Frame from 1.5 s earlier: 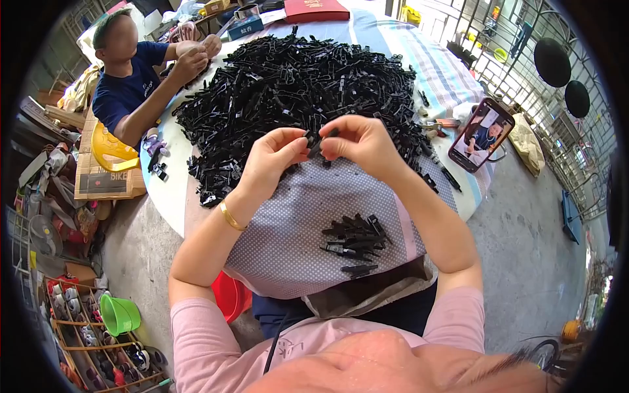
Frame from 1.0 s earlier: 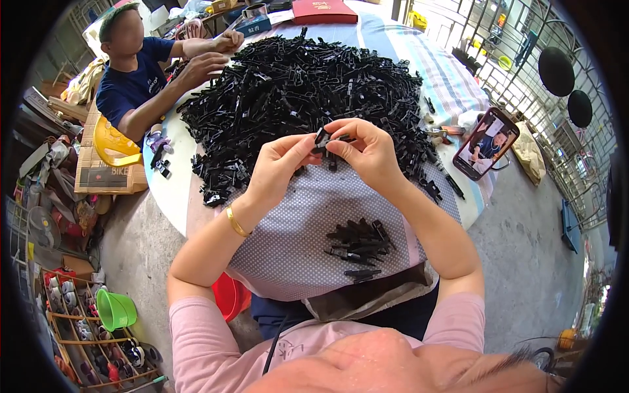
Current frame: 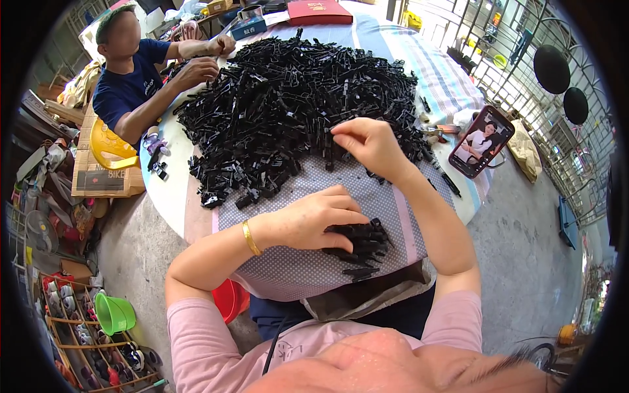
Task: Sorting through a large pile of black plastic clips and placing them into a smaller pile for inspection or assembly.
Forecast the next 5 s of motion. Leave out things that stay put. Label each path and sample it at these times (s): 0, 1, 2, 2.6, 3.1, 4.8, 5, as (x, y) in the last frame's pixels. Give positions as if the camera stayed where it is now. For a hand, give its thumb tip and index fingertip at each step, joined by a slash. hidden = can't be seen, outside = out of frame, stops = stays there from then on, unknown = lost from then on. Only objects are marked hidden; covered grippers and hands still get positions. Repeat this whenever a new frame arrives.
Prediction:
left hand: (348, 246)/(365, 223) (305, 142)/(310, 139) (304, 144)/(314, 135) (313, 148)/(315, 137) (313, 150)/(315, 137) (303, 141)/(312, 144) (301, 141)/(312, 147)
right hand: (340, 137)/(334, 132) (353, 115)/(359, 108) (334, 144)/(331, 137) (321, 154)/(320, 124) (327, 154)/(321, 123) (325, 163)/(329, 151) (326, 164)/(329, 152)

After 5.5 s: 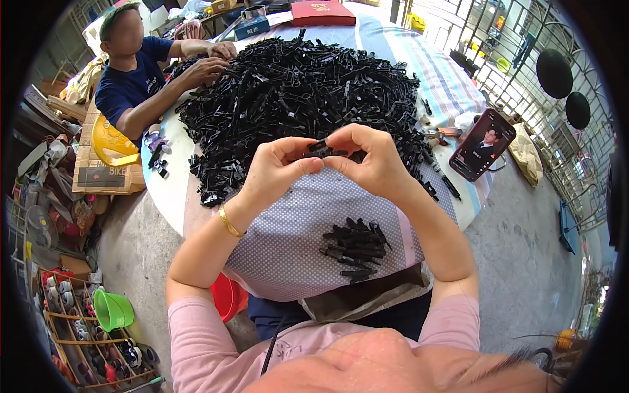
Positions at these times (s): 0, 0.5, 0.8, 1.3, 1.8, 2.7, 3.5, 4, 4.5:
black plastic clip: (322, 150) (333, 154) (343, 204) hidden hidden hidden hidden hidden hidden
black plastic clip: hidden hidden hidden (292, 156) (303, 145) (312, 147) (310, 158) (316, 150) (338, 163)
left hand: (317, 165)/(317, 145) (320, 167)/(321, 149) (336, 214)/(347, 197) (298, 161)/(293, 150) (296, 149)/(297, 140) (301, 142)/(309, 135) (304, 144)/(311, 143) (315, 158)/(321, 143) (325, 173)/(335, 154)
right hand: (325, 161)/(327, 140) (329, 164)/(325, 145) (364, 115)/(355, 105) (360, 146)/(359, 136) (364, 149)/(364, 140) (345, 162)/(348, 146) (322, 163)/(315, 151) (324, 153)/(323, 135) (343, 148)/(330, 139)

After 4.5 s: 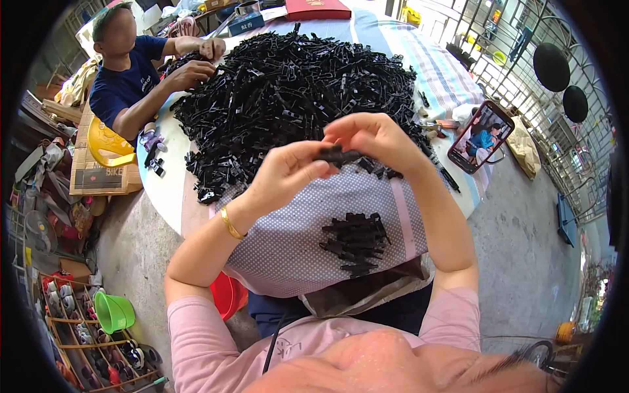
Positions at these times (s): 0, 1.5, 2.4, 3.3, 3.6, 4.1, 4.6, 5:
black plastic clip: hidden (317, 143) (309, 136) (327, 148) (343, 167) hidden hidden hidden
black plastic clip lever: hidden hidden hidden hidden hidden hidden (332, 126) (332, 148)
left hand: (323, 166)/(333, 147) (296, 132)/(307, 139) (306, 142)/(302, 131) (317, 160)/(316, 144) (334, 187)/(336, 165) (287, 164)/(293, 158) (304, 139)/(306, 132) (311, 149)/(314, 134)
right hand: (340, 140)/(327, 132) (331, 147)/(324, 130) (322, 155)/(314, 124) (326, 160)/(323, 139) (349, 141)/(337, 144) (329, 159)/(322, 155) (335, 131)/(330, 120) (323, 152)/(318, 142)

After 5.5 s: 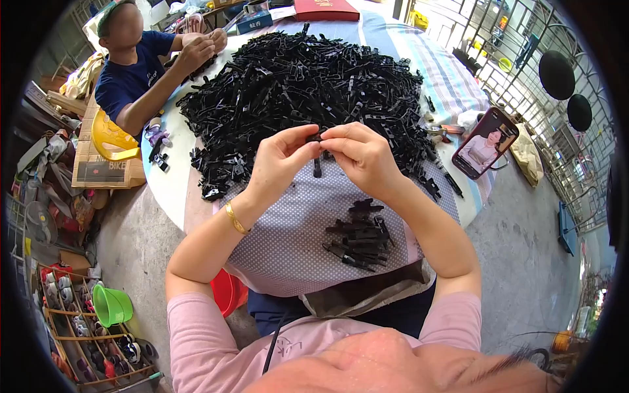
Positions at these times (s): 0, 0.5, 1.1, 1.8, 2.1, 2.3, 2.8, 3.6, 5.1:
black plastic clip lever: (322, 140) (337, 144) hidden hidden hidden hidden hidden hidden hidden
black plastic clip: hidden hidden hidden (314, 149) (320, 144) (327, 144) (345, 190) hidden hidden
left hand: (311, 146)/(313, 128) (316, 153)/(316, 120) (327, 173)/(337, 163) (306, 136)/(309, 140) (314, 147)/(316, 143) (316, 154)/(316, 143) (336, 202)/(345, 183) (300, 144)/(293, 142) (347, 238)/(357, 216)
right hand: (331, 149)/(324, 140) (332, 153)/(329, 133) (332, 172)/(328, 164) (325, 158)/(320, 146) (328, 155)/(324, 140) (325, 157)/(323, 139) (343, 155)/(336, 148) (334, 153)/(324, 143) (329, 158)/(317, 143)

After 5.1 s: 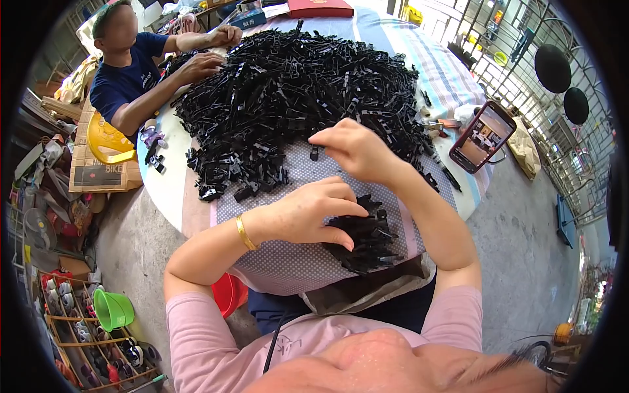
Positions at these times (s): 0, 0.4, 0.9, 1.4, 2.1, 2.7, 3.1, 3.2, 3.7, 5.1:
black plastic clip: hidden hidden (316, 133) (315, 145) (314, 144) (325, 143) (335, 143) (338, 142) hidden hidden
black plastic clip: hidden hidden hidden hidden hidden hidden hidden hidden (351, 153) (319, 137)
left hand: (347, 235)/(357, 213) (282, 159)/(279, 152) (303, 135)/(307, 129) (305, 139)/(312, 134) (315, 148)/(317, 140) (314, 150)/(317, 137) (317, 154)/(319, 142) (320, 159)/(323, 144) (330, 185)/(333, 174) (315, 149)/(312, 133)
right hand: (327, 154)/(315, 140) (327, 157)/(322, 153) (326, 143)/(322, 131) (324, 153)/(314, 140) (329, 152)/(321, 138) (328, 158)/(321, 131) (332, 154)/(326, 131) (338, 151)/(329, 126) (353, 154)/(350, 148) (330, 141)/(325, 131)

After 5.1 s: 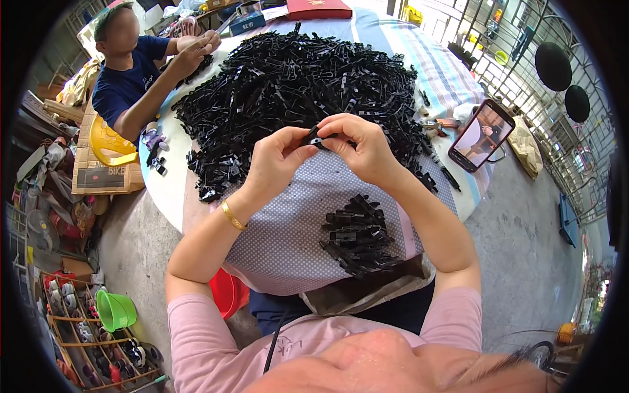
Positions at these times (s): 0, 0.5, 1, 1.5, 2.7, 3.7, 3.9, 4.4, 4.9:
black plastic clip: hidden hidden hidden (320, 150) (323, 144) (328, 150) (332, 150) (349, 218) hidden
left hand: (312, 150)/(309, 134) (320, 155)/(320, 141) (347, 212)/(351, 193) (308, 138)/(315, 148) (304, 139)/(310, 139) (318, 155)/(319, 148) (321, 158)/(323, 149) (351, 239)/(362, 214) (369, 189)/(382, 182)
right hand: (326, 142)/(321, 132) (334, 151)/(322, 119) (361, 165)/(368, 160) (332, 149)/(330, 147) (329, 153)/(323, 136) (330, 162)/(326, 139) (332, 165)/(332, 143) (387, 165)/(388, 144) (396, 136)/(401, 122)

